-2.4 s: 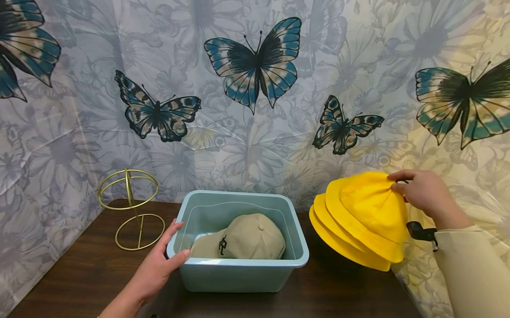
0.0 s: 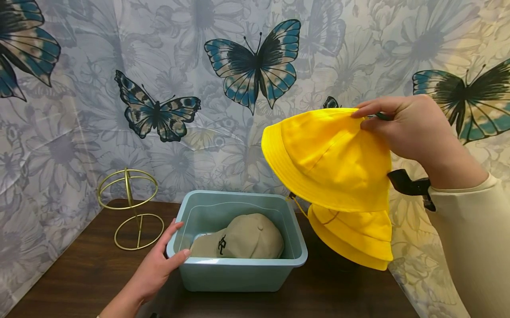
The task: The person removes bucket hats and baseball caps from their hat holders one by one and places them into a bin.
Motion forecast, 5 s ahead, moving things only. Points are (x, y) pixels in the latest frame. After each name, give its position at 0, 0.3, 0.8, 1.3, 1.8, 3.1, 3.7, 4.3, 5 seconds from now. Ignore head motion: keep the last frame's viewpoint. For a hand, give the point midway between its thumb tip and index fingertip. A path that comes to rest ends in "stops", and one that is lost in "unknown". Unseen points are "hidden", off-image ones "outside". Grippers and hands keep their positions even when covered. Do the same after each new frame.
yellow bucket hat with green sprout: (331, 157) (315, 144) (272, 170) (247, 203) (241, 215) (236, 232) stops
right hand: (366, 118) (353, 101) (305, 128) (273, 167) (267, 181) (254, 208) (251, 209) (272, 203) (322, 197)

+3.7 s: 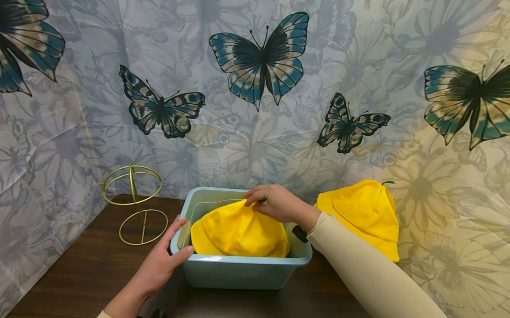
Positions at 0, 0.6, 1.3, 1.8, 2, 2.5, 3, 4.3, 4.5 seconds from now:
right hand: (256, 208) (277, 202) (329, 196) (376, 200) (385, 199) (398, 193) (386, 192) stops

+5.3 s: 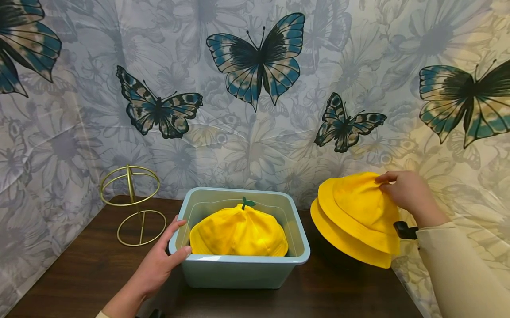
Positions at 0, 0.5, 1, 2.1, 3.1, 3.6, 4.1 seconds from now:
yellow bucket hat with green sprout: (361, 208) (365, 204) (368, 189) (352, 174) (304, 185) (270, 190) (246, 199)
right hand: (387, 185) (392, 180) (400, 164) (391, 144) (340, 155) (309, 159) (284, 168)

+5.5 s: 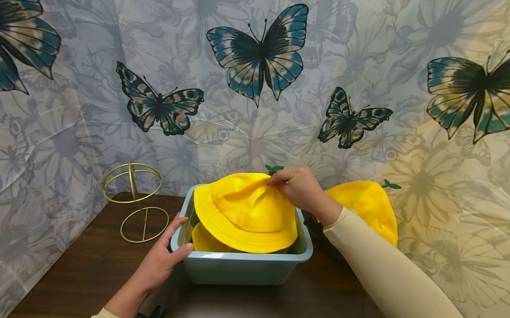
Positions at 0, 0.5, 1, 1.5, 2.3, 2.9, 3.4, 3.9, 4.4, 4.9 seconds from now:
yellow bucket hat with green sprout: (246, 212) (241, 220) stops
right hand: (275, 184) (267, 196) (259, 204) (258, 207) (277, 200) (311, 201) (356, 203) (391, 207) (399, 199) (387, 193)

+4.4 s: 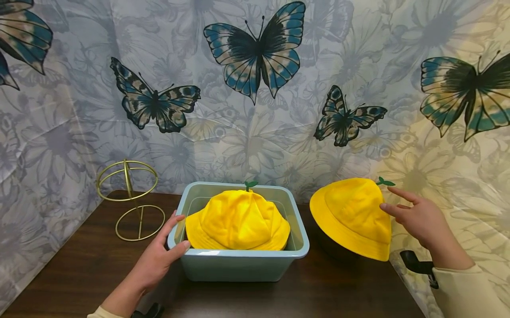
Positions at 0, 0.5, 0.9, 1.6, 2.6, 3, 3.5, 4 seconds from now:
right hand: (393, 196) (382, 190) (374, 186) (374, 189) (382, 185) stops

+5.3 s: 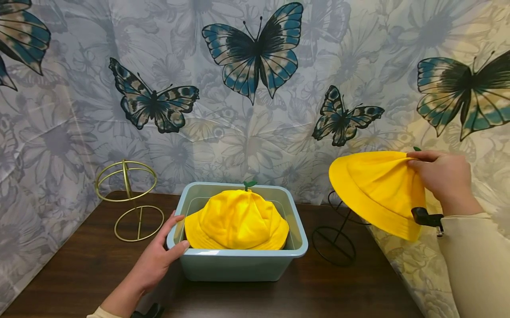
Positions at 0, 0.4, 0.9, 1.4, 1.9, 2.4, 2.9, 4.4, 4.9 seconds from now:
yellow bucket hat with green sprout: (380, 190) (387, 182) (374, 169) (339, 164) (310, 163) (275, 168) (250, 186) (240, 211) (237, 210)
right hand: (420, 158) (430, 147) (417, 129) (375, 121) (342, 117) (308, 121) (279, 141) (251, 173) (253, 173)

